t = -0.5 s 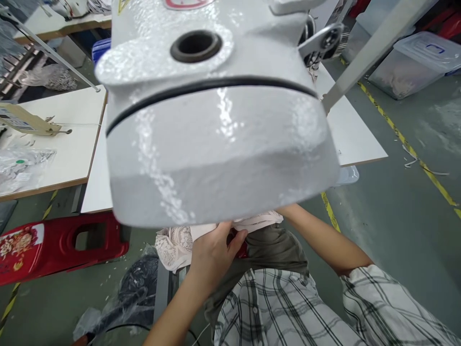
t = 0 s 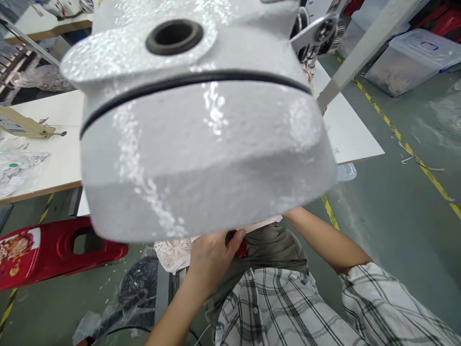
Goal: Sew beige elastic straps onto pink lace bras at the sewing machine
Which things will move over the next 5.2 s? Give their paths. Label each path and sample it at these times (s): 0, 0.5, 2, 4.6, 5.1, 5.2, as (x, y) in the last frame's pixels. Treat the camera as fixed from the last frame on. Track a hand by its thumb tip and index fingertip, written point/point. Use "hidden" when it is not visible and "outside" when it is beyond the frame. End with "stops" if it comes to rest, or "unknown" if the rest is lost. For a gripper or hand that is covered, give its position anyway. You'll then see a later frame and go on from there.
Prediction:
pink lace bra: (249, 225) (242, 218) (240, 218) (262, 210) (246, 210) (256, 203)
left hand: (239, 229)/(229, 203) (235, 231)/(227, 209) (282, 269)/(256, 235) (243, 234)/(245, 216) (157, 252)/(153, 250) (164, 260)/(165, 264)

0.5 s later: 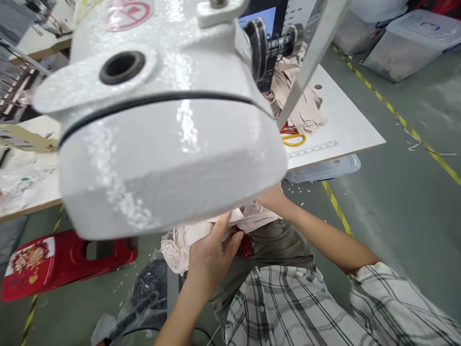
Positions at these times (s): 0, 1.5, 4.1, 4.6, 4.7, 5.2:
pink lace bra: (243, 217) (241, 217) (265, 207) (248, 209) (257, 201) (257, 201)
pink lace bra: (180, 247) (180, 247) (180, 247) (174, 256) (170, 260) (270, 298)
left hand: (234, 231)/(225, 209) (283, 265)/(254, 232) (245, 233)/(246, 214) (162, 256)/(158, 254) (169, 263)/(170, 266) (248, 242)/(250, 246)

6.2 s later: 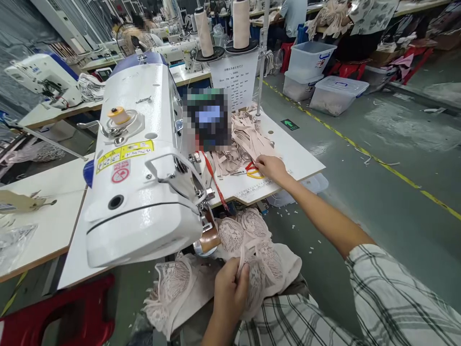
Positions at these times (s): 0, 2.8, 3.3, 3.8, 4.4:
pink lace bra: (265, 272) (224, 280) (223, 283) (227, 268) (222, 257)
left hand: (244, 264)/(247, 277) (201, 247)/(209, 239) (202, 246)/(210, 237) (204, 247)/(211, 239) (196, 255)/(203, 247)

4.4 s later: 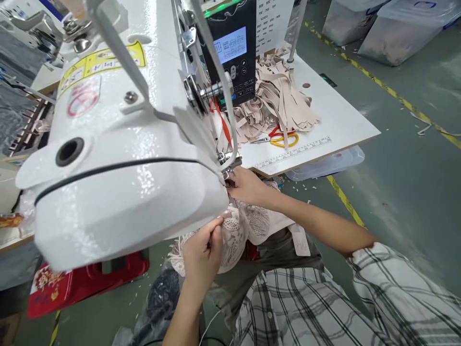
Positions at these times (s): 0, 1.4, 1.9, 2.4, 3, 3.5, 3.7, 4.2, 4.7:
pink lace bra: (242, 231) (250, 227) (264, 227) (252, 223) (242, 226) (242, 224) (245, 224) (298, 269) (268, 244)
beige elastic strap: hidden hidden hidden hidden hidden hidden hidden (259, 235) (305, 197)
left hand: (215, 227)/(222, 220) (242, 229)/(235, 212) (240, 229)/(236, 206) (233, 229)/(227, 211) (209, 216)/(207, 219) (215, 212)/(210, 217) (217, 210)/(210, 214) (274, 259)/(287, 261) (231, 254)/(224, 259)

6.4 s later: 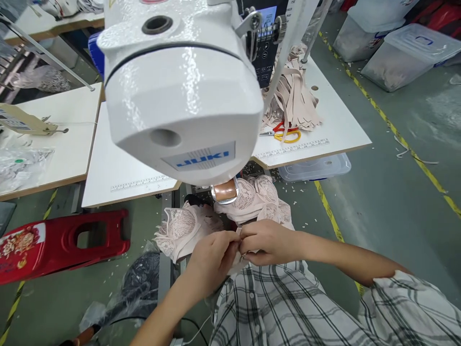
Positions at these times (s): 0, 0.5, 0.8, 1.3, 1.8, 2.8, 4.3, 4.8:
pink lace bra: (263, 221) (263, 213) (243, 229) (239, 232) (238, 232) (238, 229) (240, 210) (270, 208)
beige elastic strap: (239, 234) (236, 228) (234, 227) (234, 221) (243, 211) (242, 211) hidden hidden
left hand: (233, 240)/(239, 244) (231, 231)/(233, 236) (230, 218)/(232, 219) (227, 217)/(230, 219) (231, 223)/(235, 222) (229, 212)/(230, 218) (220, 201)/(227, 192) (223, 204)/(226, 185)
right hand: (245, 251)/(243, 256) (241, 236)/(242, 246) (238, 228)/(236, 235) (235, 222)/(230, 226) (238, 214)/(240, 223) (236, 209)/(233, 214) unknown

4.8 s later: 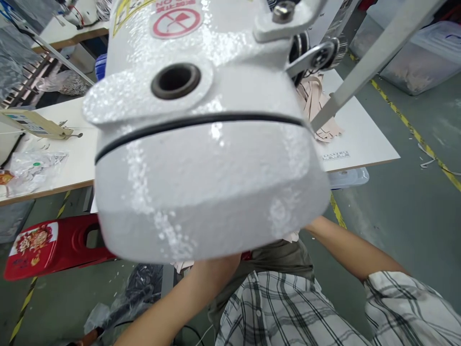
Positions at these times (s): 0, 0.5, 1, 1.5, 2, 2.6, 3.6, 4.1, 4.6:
red and yellow scissors: (307, 150) (307, 150) hidden hidden hidden hidden (293, 150) hidden hidden
pink lace bra: (287, 237) (290, 235) (265, 234) (252, 229) (216, 279) (244, 254) (259, 254) (238, 243) (249, 265)
beige elastic strap: hidden hidden hidden hidden (183, 248) (222, 232) hidden hidden hidden
left hand: (233, 227)/(237, 205) (233, 228)/(235, 206) (228, 224)/(235, 207) (222, 222)/(221, 222) (177, 258)/(188, 260) (214, 231)/(220, 233) (237, 241)/(236, 255) (186, 230)/(189, 222) (215, 234)/(220, 233)
right hand: (244, 196)/(228, 188) (244, 196)/(229, 187) (244, 198)/(231, 186) (249, 205)/(247, 197) (186, 285)/(188, 264) (223, 247)/(224, 247) (281, 151)/(279, 143) unknown

